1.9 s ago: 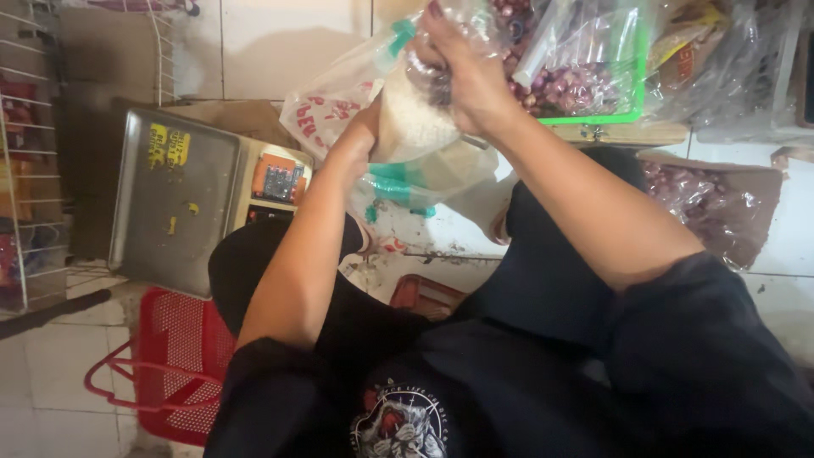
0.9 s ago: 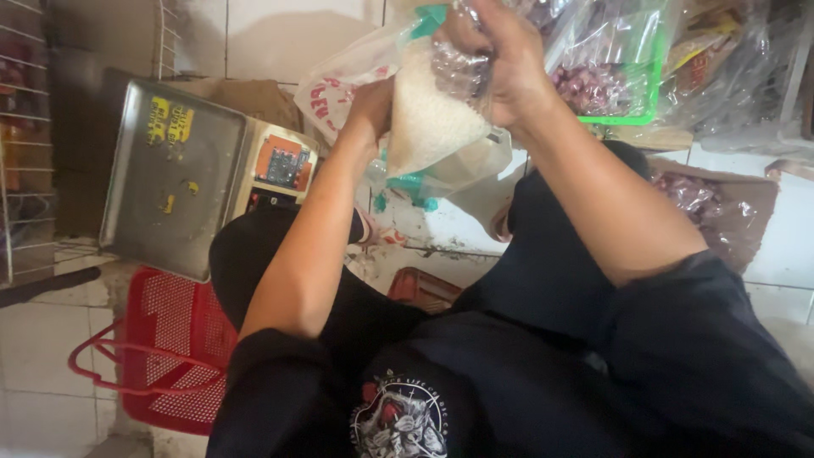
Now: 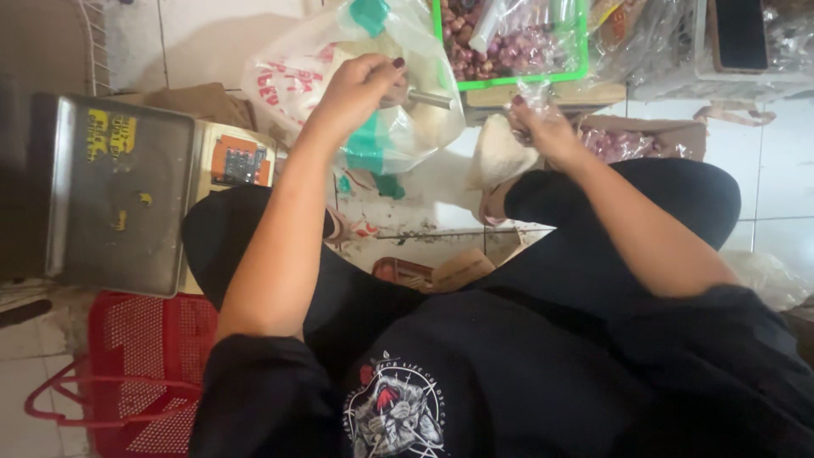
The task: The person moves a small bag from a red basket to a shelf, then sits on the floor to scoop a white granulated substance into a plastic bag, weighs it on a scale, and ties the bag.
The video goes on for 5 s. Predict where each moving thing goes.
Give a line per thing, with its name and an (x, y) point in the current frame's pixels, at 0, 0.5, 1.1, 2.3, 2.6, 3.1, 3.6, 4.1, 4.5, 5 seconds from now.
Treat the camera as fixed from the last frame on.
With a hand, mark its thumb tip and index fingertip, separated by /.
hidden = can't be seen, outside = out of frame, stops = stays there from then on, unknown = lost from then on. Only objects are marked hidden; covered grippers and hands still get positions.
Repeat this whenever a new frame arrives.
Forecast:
small filled bag of white granules: (504, 150) (480, 142) (477, 136) (484, 127) stops
clear plastic bag: hidden hidden hidden hidden hidden hidden hidden outside (424, 127) (389, 87)
left hand: (399, 66)/(400, 83) (400, 78)/(397, 81) (403, 87)/(395, 86) (401, 96)/(393, 98) (410, 80)/(405, 75) (197, 370)/(295, 356) (204, 238)/(284, 235) (364, 12)/(383, 5) (393, 38)/(400, 28) (347, 9)/(354, 4)
right hand: (516, 108)/(514, 120) (491, 141)/(490, 135) (488, 113)/(491, 114) (504, 116)/(522, 104) (492, 122)/(516, 114) (490, 101)/(498, 91) outside outside (401, 93)/(393, 84) (425, 97)/(420, 93)

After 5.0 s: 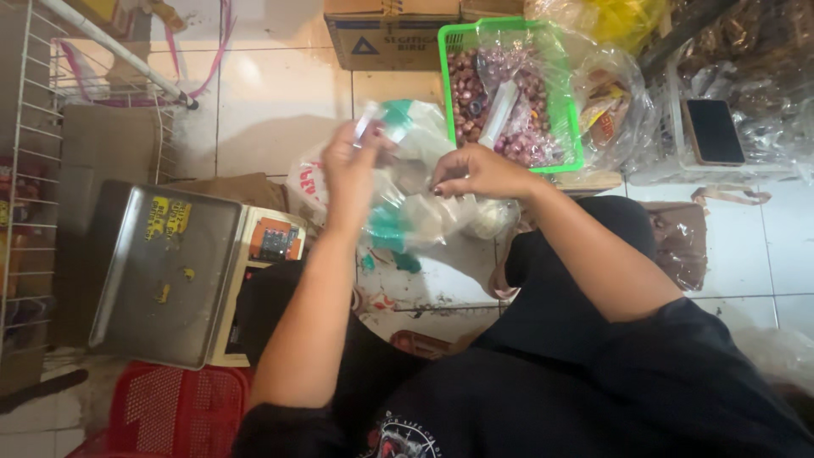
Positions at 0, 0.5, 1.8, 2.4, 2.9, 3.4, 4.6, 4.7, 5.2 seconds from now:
clear plastic bag: (410, 184) (390, 156) (385, 169) (371, 180) (353, 169) (388, 181) (444, 200) (442, 201) (457, 245)
clear plastic bag: hidden (491, 116) (537, 96) (509, 105) (492, 123) (501, 96) (514, 86) stops
left hand: (378, 129)/(383, 124) (319, 119)/(321, 118) (342, 149)/(344, 148) (313, 127)/(314, 129) (295, 122)/(298, 130) (356, 149)/(357, 146) (427, 156)/(435, 172) (421, 156)/(432, 165) (401, 155)/(408, 165)
right hand: (440, 191)/(435, 187) (492, 107)/(491, 111) (562, 62)/(556, 62) (526, 85)/(524, 82) (495, 106)/(495, 103) (475, 128)/(482, 84) (409, 140)/(427, 151) (407, 154)/(420, 160) (393, 202)/(394, 199)

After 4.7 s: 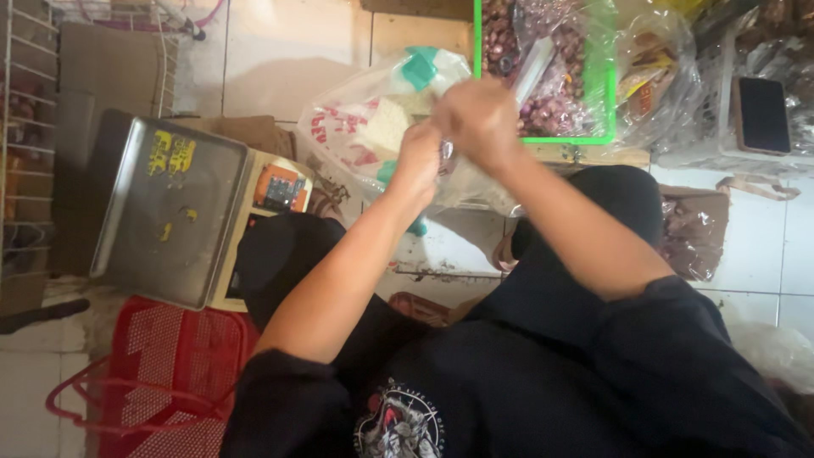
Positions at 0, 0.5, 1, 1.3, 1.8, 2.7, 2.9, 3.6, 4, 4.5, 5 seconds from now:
clear plastic bag: (460, 165) (471, 214) (457, 188) (464, 175) (460, 172) (442, 140) (438, 134) (437, 123) (453, 105) (441, 123) (436, 102)
left hand: (442, 114)/(453, 125) (421, 111)/(428, 123) (421, 111)/(436, 119) (432, 100)/(443, 126) (445, 116)/(429, 126) (417, 100)/(406, 106) (408, 92)/(401, 100) (395, 89)/(401, 91) (450, 126)/(447, 121) (431, 118)/(436, 110) (410, 100)/(402, 93)
right hand: (429, 110)/(442, 118) (409, 162)/(411, 158) (415, 117)/(420, 122) (458, 79)/(478, 98) (460, 87)/(475, 69) (452, 107)/(460, 103) (458, 99)/(468, 92) (454, 107)/(450, 90) (475, 83)/(479, 75) (449, 125)/(460, 105) (459, 92)/(468, 75)

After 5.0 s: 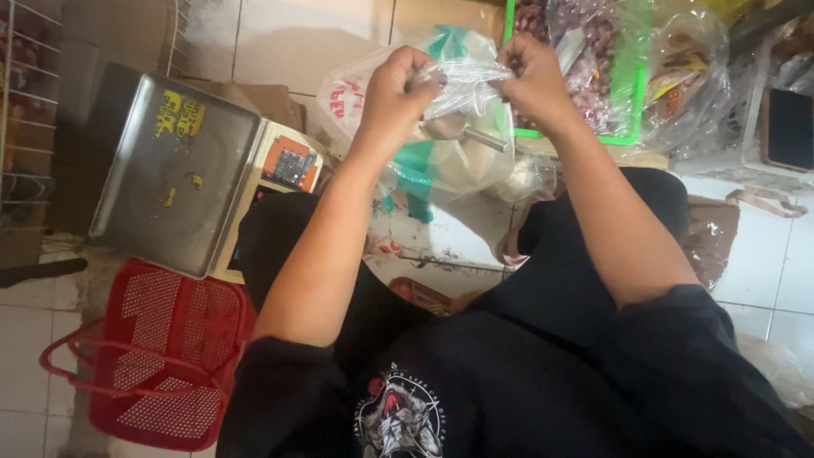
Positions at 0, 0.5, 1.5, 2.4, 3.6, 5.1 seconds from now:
clear plastic bag: (466, 87) (469, 103) (395, 66) (379, 61) (401, 61) (423, 101)
metal scoop: (454, 126) (452, 123) (450, 119) (465, 93) (444, 116) (439, 87)
left hand: (441, 82)/(433, 74) (476, 117)/(469, 89) (380, 61)/(366, 35) (377, 74)/(364, 43) (382, 35)/(368, 25) (425, 63)/(425, 62)
right hand: (488, 78)/(500, 61) (485, 96)/(481, 49) (467, 132)/(489, 122) (483, 103)/(496, 95) (471, 127)/(468, 134) (472, 74)/(493, 63)

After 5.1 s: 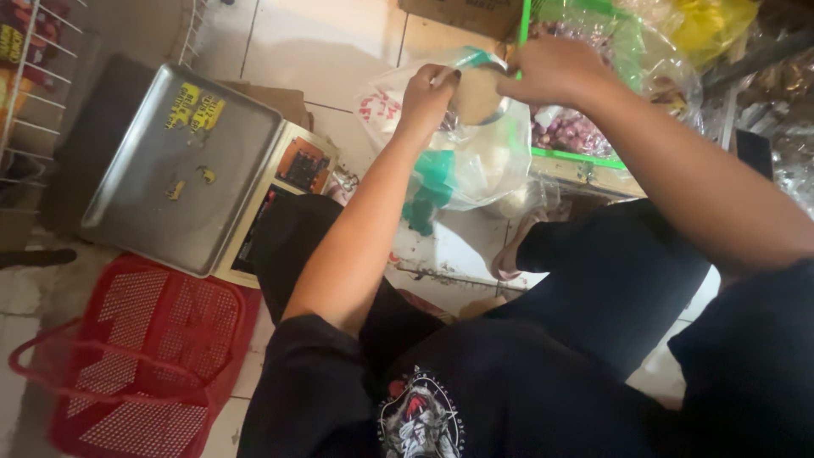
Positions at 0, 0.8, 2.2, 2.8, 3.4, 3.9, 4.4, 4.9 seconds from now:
clear plastic bag: (448, 112) (414, 79) (440, 107) (436, 122) (416, 91) (420, 86) (432, 100) (443, 126)
metal scoop: (480, 94) (482, 131) (504, 109) (457, 86) (477, 140) (446, 127) (488, 115) (480, 97)
left hand: (455, 76)/(451, 77) (399, 39)/(400, 52) (431, 59)/(435, 54) (426, 62)/(435, 52) (402, 43)/(403, 50) (402, 40)/(409, 39) (425, 50)/(427, 51) (438, 65)/(446, 59)
right hand: (504, 87)/(521, 80) (497, 127)/(500, 127) (549, 120)/(538, 115) (480, 71)/(493, 54) (490, 143)/(501, 143) (463, 138)/(463, 134) (525, 134)/(516, 132) (523, 88)/(524, 93)

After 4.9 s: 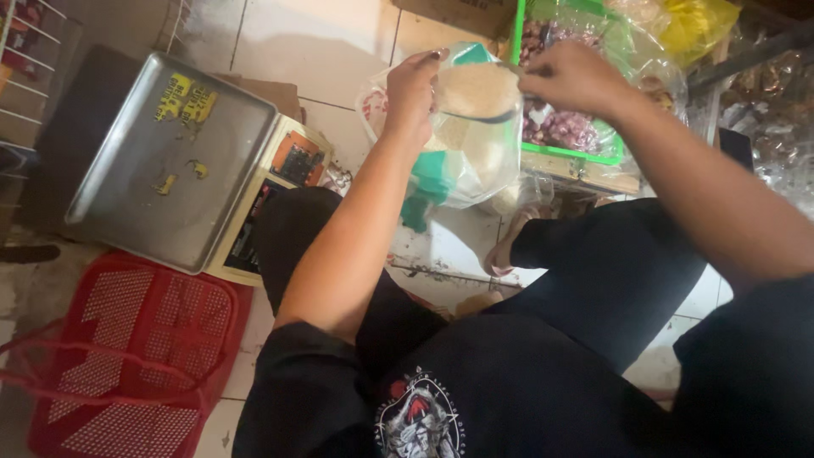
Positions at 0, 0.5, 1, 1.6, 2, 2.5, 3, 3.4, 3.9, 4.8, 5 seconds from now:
clear plastic bag: (443, 121) (433, 98) (427, 83) (428, 89) (434, 108) (438, 124) (418, 95) (426, 93) (424, 97) (433, 125) (432, 125)
metal scoop: (481, 92) (489, 62) (440, 142) (464, 120) (496, 98) (459, 80) (491, 121) (439, 145) (460, 124) (469, 88) (459, 81)
left hand: (438, 59)/(446, 54) (410, 55)/(418, 45) (411, 43)/(414, 44) (414, 43)/(414, 46) (424, 52)/(429, 51) (420, 57)/(429, 45) (401, 50)/(402, 50) (411, 50)/(411, 54) (411, 53)/(411, 53) (422, 58)/(427, 55) (415, 61)/(423, 54)
right hand: (524, 83)/(525, 88) (518, 51)/(532, 27) (441, 145)/(452, 149) (487, 141)/(491, 126) (540, 107)/(536, 89) (484, 57)/(492, 33) (516, 116)/(531, 106) (443, 147)/(450, 146) (479, 145)/(484, 132) (516, 84)/(509, 69) (500, 70)/(495, 48)

